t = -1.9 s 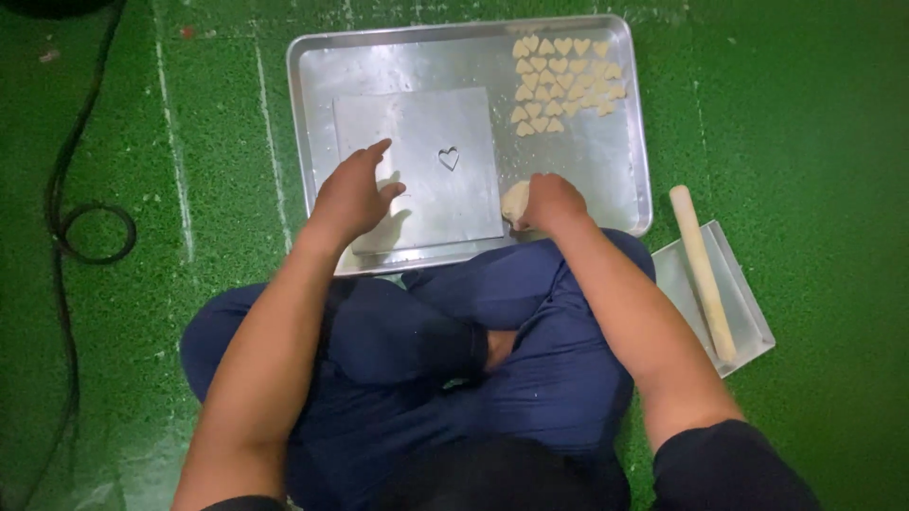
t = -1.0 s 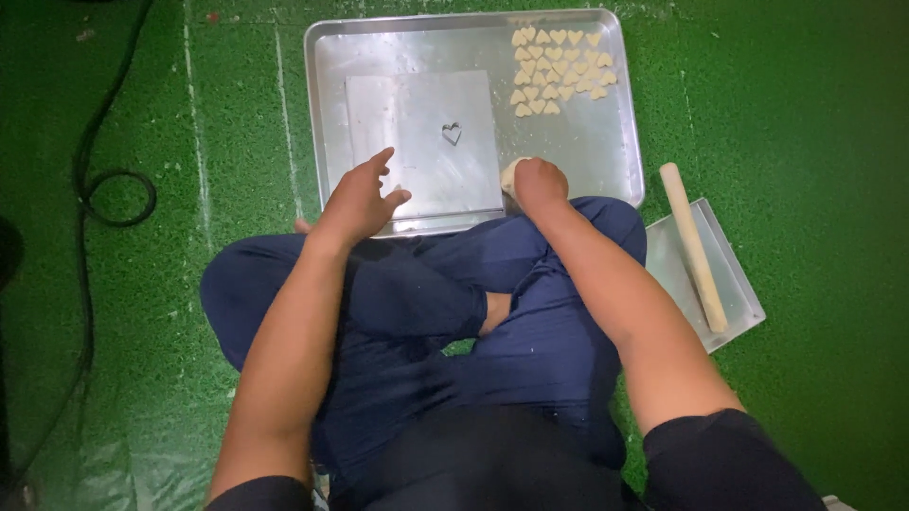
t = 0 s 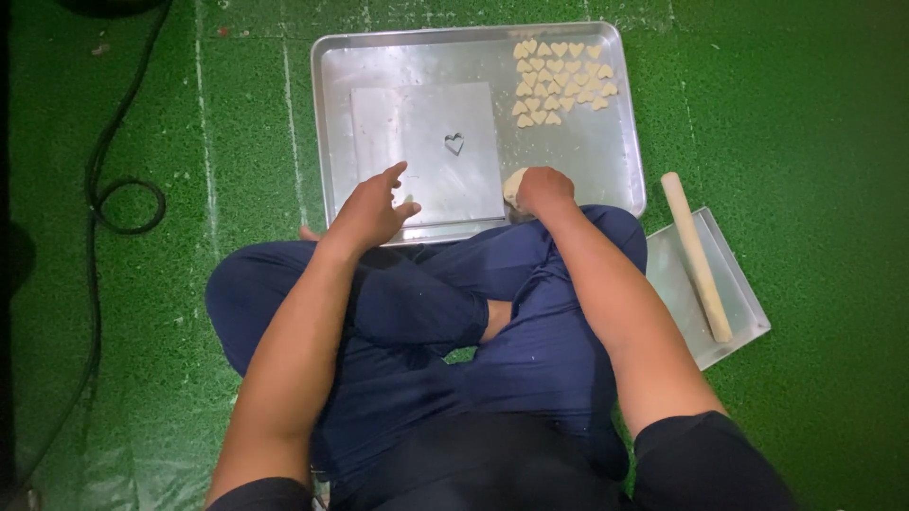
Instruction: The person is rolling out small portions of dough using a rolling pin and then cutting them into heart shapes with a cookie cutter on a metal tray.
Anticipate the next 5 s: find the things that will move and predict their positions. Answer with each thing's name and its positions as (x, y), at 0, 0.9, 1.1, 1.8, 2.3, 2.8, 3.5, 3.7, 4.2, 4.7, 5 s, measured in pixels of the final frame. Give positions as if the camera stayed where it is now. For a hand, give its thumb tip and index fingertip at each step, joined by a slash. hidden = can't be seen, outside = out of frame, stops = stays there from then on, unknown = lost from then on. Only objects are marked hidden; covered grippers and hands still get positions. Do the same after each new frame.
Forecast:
left hand: (411, 209)/(397, 166) (410, 207)/(397, 166) (412, 207)/(398, 166) (411, 209)/(397, 169) (410, 207)/(398, 167) (411, 208)/(397, 168) (411, 208)/(398, 167) (412, 209)/(399, 169) (459, 211)/(449, 182) (529, 220)/(525, 203) (520, 205)/(522, 211)
right hand: (527, 193)/(535, 192) (532, 194)/(541, 189) (533, 184)/(537, 183) (544, 174)/(545, 173) (554, 160)/(555, 164) (533, 194)/(528, 185) (528, 192)/(530, 197) (529, 192)/(531, 195) (530, 193)/(544, 188) (527, 189)/(542, 192) (531, 191)/(547, 198)

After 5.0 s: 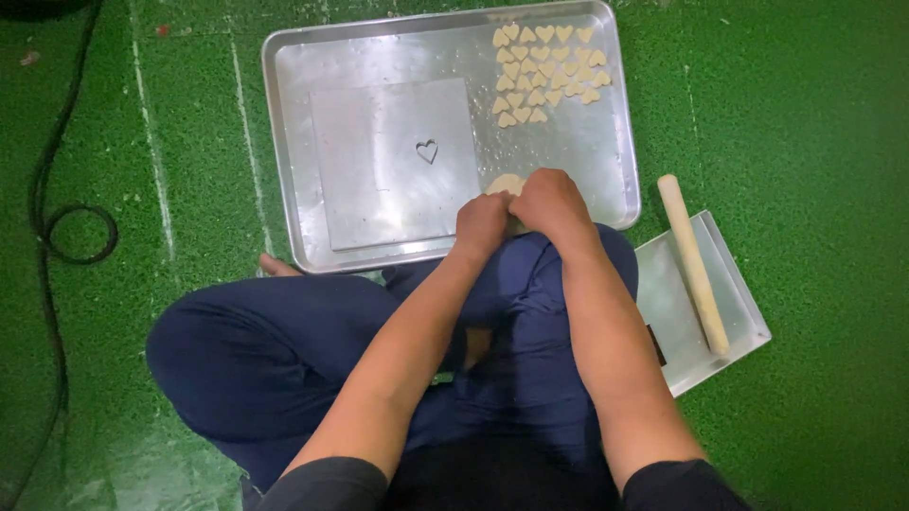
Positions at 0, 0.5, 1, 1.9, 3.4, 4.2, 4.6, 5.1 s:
small dough portion: hidden (491, 156) (407, 166) (418, 165) (395, 154) (404, 148) (392, 151) (391, 146)
left hand: (507, 203)/(510, 208) (478, 192)/(474, 153) (419, 187)/(397, 138) (415, 156)/(424, 146) (406, 166)/(392, 122) (415, 181)/(384, 120) (414, 177)/(386, 124) (405, 156)/(392, 136)
right hand: (517, 193)/(536, 197) (495, 155)/(487, 141) (419, 171)/(414, 147) (417, 113)/(397, 120) (433, 115)/(396, 140) (400, 142)/(392, 154) (388, 127)/(369, 149) (398, 115)/(356, 137)

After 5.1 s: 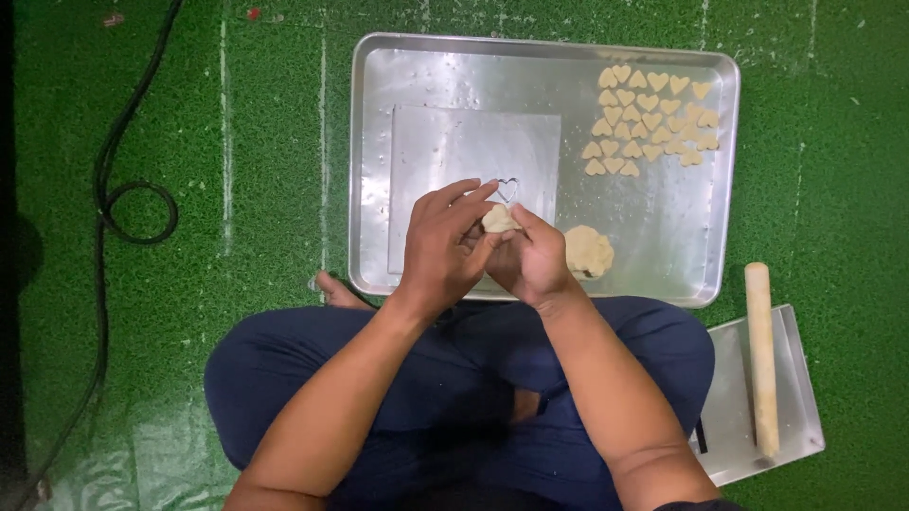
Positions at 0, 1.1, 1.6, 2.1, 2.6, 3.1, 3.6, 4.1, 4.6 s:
left hand: (510, 230)/(501, 205) (499, 226)/(499, 205) (506, 234)/(507, 196) (511, 237)/(503, 197) (497, 232)/(498, 197) (509, 237)/(498, 189) (490, 220)/(487, 200) (509, 241)/(501, 181) (504, 227)/(495, 213)
right hand: (515, 190)/(462, 203) (525, 192)/(466, 207) (497, 216)/(490, 208) (512, 200)/(482, 209) (496, 212)/(483, 209) (511, 194)/(483, 206) (493, 210)/(477, 201) (514, 195)/(495, 210) (534, 193)/(465, 205)

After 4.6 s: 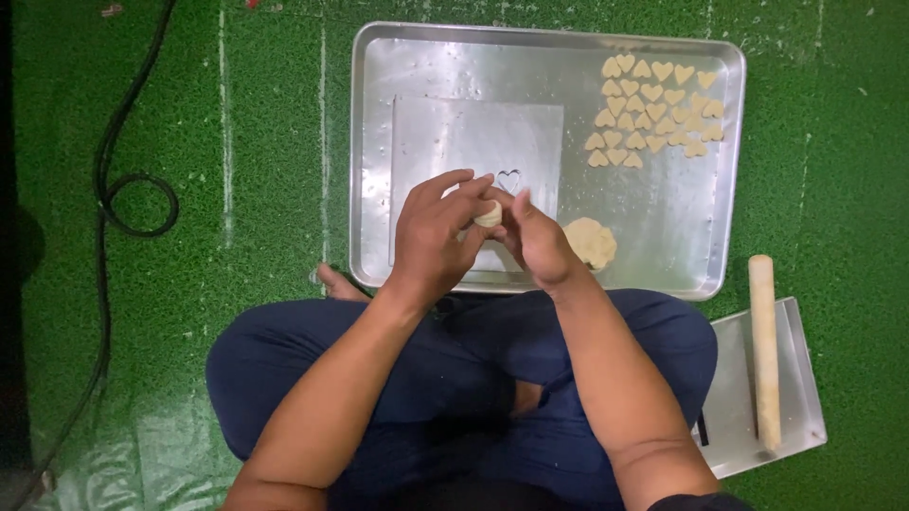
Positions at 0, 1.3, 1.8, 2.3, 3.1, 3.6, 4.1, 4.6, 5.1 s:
small dough portion: (489, 214) (497, 212) (490, 216) (497, 209) (493, 211) (491, 207) (492, 214) (490, 211) (461, 192)
left hand: (502, 220)/(492, 205) (509, 232)/(504, 184) (506, 224)/(502, 197) (507, 233)/(505, 182) (502, 224)/(491, 169) (500, 214)/(495, 182) (509, 234)/(501, 186) (499, 225)/(498, 187) (471, 200)/(468, 173)
right hand: (531, 185)/(463, 197) (500, 199)/(488, 201) (519, 199)/(485, 206) (499, 194)/(493, 209) (500, 200)/(488, 200) (498, 198)/(478, 194) (503, 192)/(485, 217) (501, 197)/(487, 211) (534, 175)/(545, 154)

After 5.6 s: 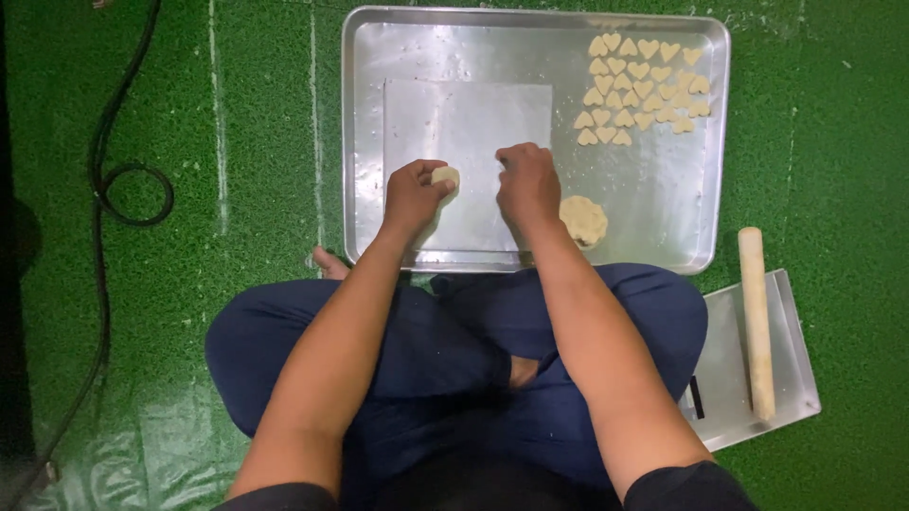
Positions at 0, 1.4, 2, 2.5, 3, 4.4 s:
wooden rolling pin: (757, 324) (760, 322) (694, 206) (436, 183) (443, 184) (439, 191)
left hand: (451, 184)/(443, 166) (417, 178)/(415, 154) (383, 135)/(361, 99) (412, 153)/(397, 136) stops
right hand: (505, 176)/(501, 155) (753, 296)/(770, 300) (704, 182)/(717, 133) (460, 188)/(450, 163) (461, 186)/(446, 174) (458, 191)/(461, 173)

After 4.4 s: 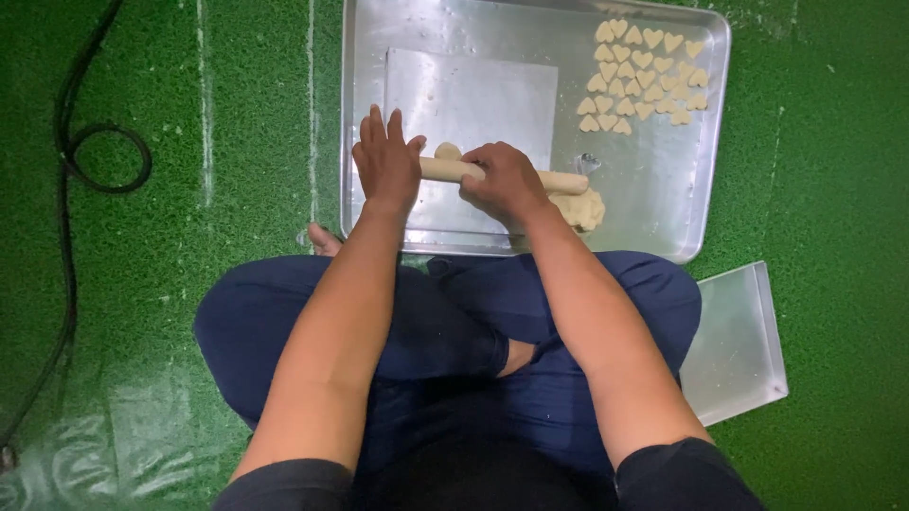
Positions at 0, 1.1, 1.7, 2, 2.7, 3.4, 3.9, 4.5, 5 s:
left hand: (421, 136)/(398, 115) (421, 134)/(397, 113) (419, 132)/(394, 111) (420, 132)/(396, 110) (425, 128)/(420, 112) (429, 112)/(418, 114) (426, 107)/(418, 112) (423, 105)/(418, 108) (422, 98)/(411, 71)
right hand: (465, 177)/(467, 159) (503, 157)/(494, 153) (431, 232)/(445, 225) (485, 144)/(505, 116) (475, 141)/(495, 112) (478, 129)/(499, 100) (472, 125)/(503, 80) (467, 119)/(504, 80) (468, 108)/(498, 68)

